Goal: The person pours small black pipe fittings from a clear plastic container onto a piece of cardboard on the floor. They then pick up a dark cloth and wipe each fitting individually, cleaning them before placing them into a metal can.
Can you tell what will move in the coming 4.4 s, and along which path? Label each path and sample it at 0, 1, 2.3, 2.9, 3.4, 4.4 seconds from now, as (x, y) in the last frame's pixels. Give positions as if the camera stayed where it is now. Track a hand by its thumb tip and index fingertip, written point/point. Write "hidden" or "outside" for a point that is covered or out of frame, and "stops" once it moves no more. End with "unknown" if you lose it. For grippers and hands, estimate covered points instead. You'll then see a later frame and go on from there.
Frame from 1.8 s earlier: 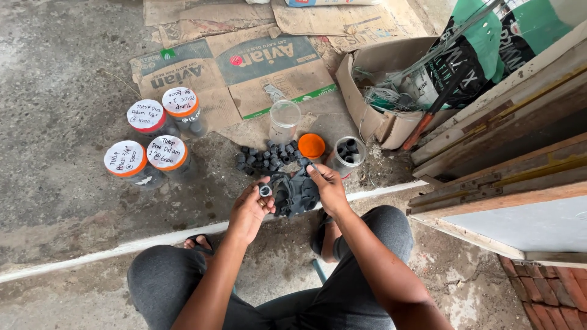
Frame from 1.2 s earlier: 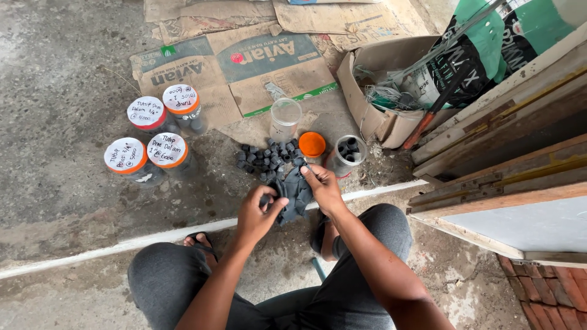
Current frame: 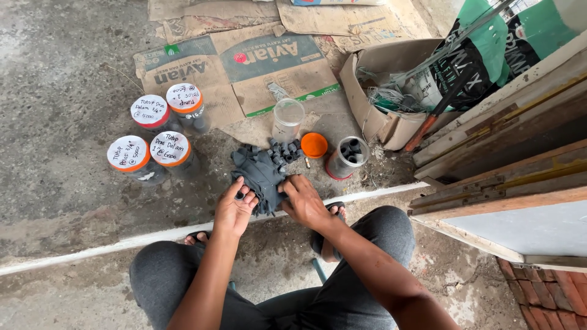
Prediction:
dark grey cloth: (260, 179) (276, 225) (268, 195) (276, 227) (277, 221) (286, 218)
small black pipe fitting: (239, 194) (250, 203) (245, 204) (255, 210) (243, 200) (260, 193)
left hand: (242, 178)/(241, 187) (261, 197)/(258, 195) (261, 196)/(262, 194) (272, 200)/(271, 198) (259, 189)/(260, 194) (257, 183)/(265, 196)
right hand: (283, 203)/(282, 192) (285, 192)/(279, 202) (294, 192)/(287, 186) (274, 211)/(279, 197) (269, 216)/(279, 213) (277, 204)/(273, 205)

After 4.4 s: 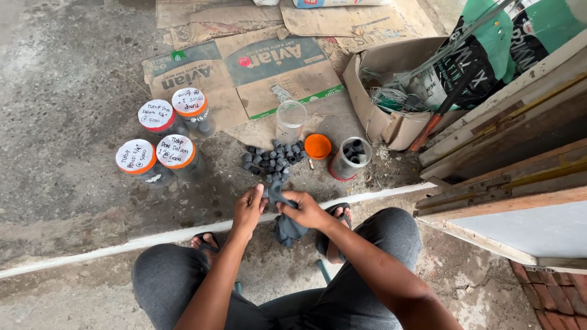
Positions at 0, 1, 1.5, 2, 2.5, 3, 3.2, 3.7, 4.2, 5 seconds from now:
dark grey cloth: (287, 220) (290, 222) (287, 211) (300, 211) (295, 216) (290, 217) (286, 218) (284, 209) (292, 212) (280, 233)
left hand: (260, 185)/(268, 198) (268, 190)/(274, 193) (244, 180)/(259, 193) (246, 182)/(263, 188) (257, 188)/(269, 184) (274, 194)/(278, 199) (274, 193)/(276, 199) (267, 188)/(266, 184) (270, 188)/(267, 191) (264, 188)/(262, 203)
right hand: (278, 206)/(275, 208) (281, 205)/(274, 200) (283, 202)/(273, 193) (298, 191)/(299, 188) (288, 197)/(286, 189) (282, 207)/(279, 190) (282, 206)/(275, 191) (284, 193)/(281, 182) (288, 186)/(291, 181) (267, 220)/(261, 211)

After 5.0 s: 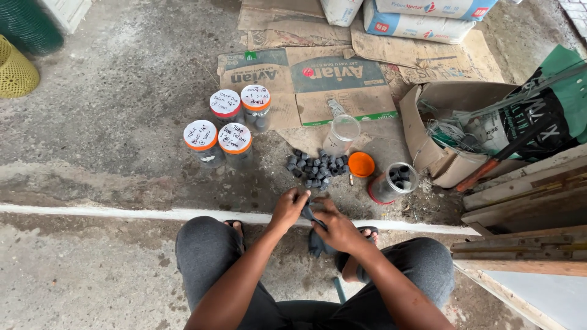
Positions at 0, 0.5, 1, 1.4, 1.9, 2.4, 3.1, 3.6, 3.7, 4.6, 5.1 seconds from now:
dark grey cloth: (317, 235) (314, 210) (314, 206) (314, 225) (311, 221) (322, 222) (323, 204) (338, 173) (335, 170) (319, 179) (317, 169)
small black pipe fitting: (299, 197) (307, 190) (303, 187) (303, 186) (301, 190) (308, 189) (310, 198) (324, 149) (321, 143) (313, 131) (301, 125)
left hand: (308, 190)/(302, 203) (303, 177)/(311, 182) (306, 182)/(301, 195) (303, 182)/(309, 186) (300, 184)/(301, 192) (305, 189)/(311, 191) (311, 189)/(307, 197) (323, 141)/(325, 143) (321, 136)/(322, 140) (314, 132)/(319, 134) (296, 124)/(303, 126)
right hand: (308, 219)/(304, 209) (317, 210)/(309, 191) (320, 208)/(308, 192) (310, 209)/(305, 187) (310, 210)/(305, 188) (319, 206)/(318, 183) (328, 211)/(319, 194) (339, 163)/(330, 145) (335, 158)/(326, 138) (315, 161)/(311, 140) (322, 159)/(313, 154)

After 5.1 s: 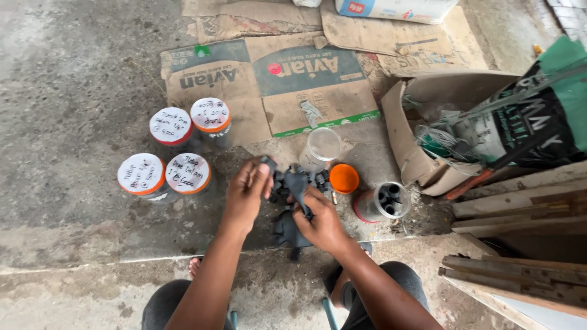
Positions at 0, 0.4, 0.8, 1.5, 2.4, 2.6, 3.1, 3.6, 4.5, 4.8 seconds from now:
dark grey cloth: (293, 218) (299, 213) (310, 211) (316, 223) (329, 216) (338, 213) (349, 203) (349, 188) (331, 186) (339, 178)
small black pipe fitting: (269, 164) (265, 158) (277, 173) (306, 190) (323, 184) (326, 187) (343, 167) (344, 155) (330, 151) (336, 149)
left hand: (262, 166)/(273, 163) (261, 164)/(261, 147) (264, 166)/(278, 161) (300, 189)/(297, 184) (319, 185)/(319, 178) (320, 184)/(322, 183) (318, 190)/(316, 174) (273, 192)/(272, 179) (298, 197)/(304, 178) (292, 196)/(293, 177)
right hand: (299, 204)/(287, 199) (306, 188)/(295, 181) (325, 180)/(313, 173) (307, 198)/(308, 187) (328, 191)/(331, 179) (336, 192)/(338, 178) (348, 170)/(349, 167) (354, 152)/(351, 147) (332, 151)/(332, 146) (339, 156)/(341, 145)

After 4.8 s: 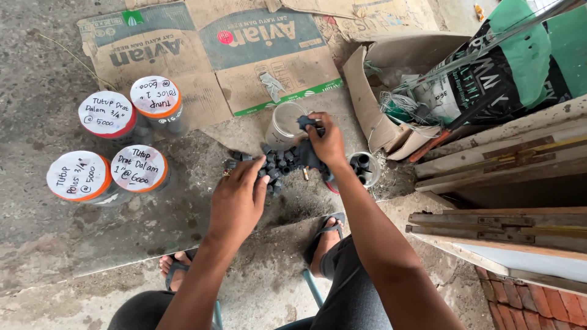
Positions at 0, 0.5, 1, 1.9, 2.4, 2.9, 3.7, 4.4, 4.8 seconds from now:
dark grey cloth: (310, 152) (298, 164) (296, 169) (303, 165) (326, 209) (348, 196) (335, 213) (301, 198) (292, 195)
small black pipe fitting: (304, 122) (290, 142) (278, 140) (278, 135) (278, 135) hidden hidden hidden hidden
small black pipe fitting: hidden hidden hidden hidden hidden hidden (235, 157) (275, 176) (276, 170)
clear plastic container: (287, 124) (286, 127) (273, 134) (273, 128) stops
left hand: (265, 178)/(264, 158) (238, 168)/(232, 148) (236, 166)/(230, 146) (238, 167)/(231, 151) (238, 146)/(231, 137) (236, 158)/(240, 139) (232, 160)/(235, 151) (273, 184)/(270, 164) (274, 176)/(272, 158)
right hand: (308, 129)/(309, 117) (291, 142)/(286, 132) (282, 152)/(275, 144) (295, 143)/(286, 129) (310, 192)/(305, 187) (314, 204)/(309, 206) (299, 224)/(292, 223) (296, 162)/(290, 168) (286, 164)/(286, 157)

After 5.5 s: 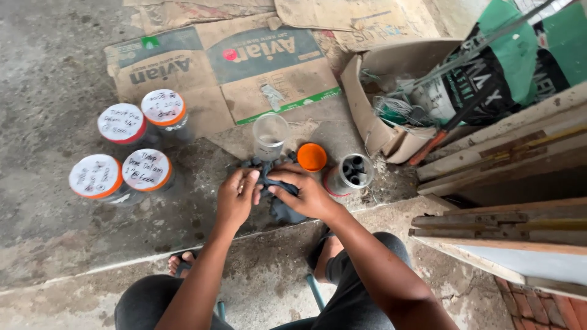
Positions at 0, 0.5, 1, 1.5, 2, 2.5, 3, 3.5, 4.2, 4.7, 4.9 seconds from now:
dark grey cloth: (284, 200) (284, 191) (294, 192) (287, 209) (288, 209) (286, 210) (281, 197) (289, 201) (280, 192) (292, 207) (291, 208)
small black pipe fitting: (257, 178) (258, 177) (269, 176) (260, 176) (270, 175) (263, 180) (265, 184) (271, 178) (266, 189) (276, 174) (275, 177)
left hand: (257, 172)/(262, 176) (258, 174)/(259, 171) (270, 181)/(266, 169) (264, 178)/(255, 178) (272, 180)/(263, 177) (265, 177)/(264, 178) (257, 174)/(264, 185) (272, 181)/(268, 173) (264, 178)/(271, 193) (275, 180)/(269, 169) (276, 181)/(271, 170)
right hand: (271, 186)/(265, 176) (283, 180)/(276, 171) (294, 162)/(289, 165) (274, 183)/(262, 168) (281, 173)/(272, 164) (273, 178)/(269, 168) (270, 187)/(264, 173) (280, 170)/(274, 162) (271, 187)/(265, 170) (288, 168)/(279, 170) (285, 169)/(277, 172)

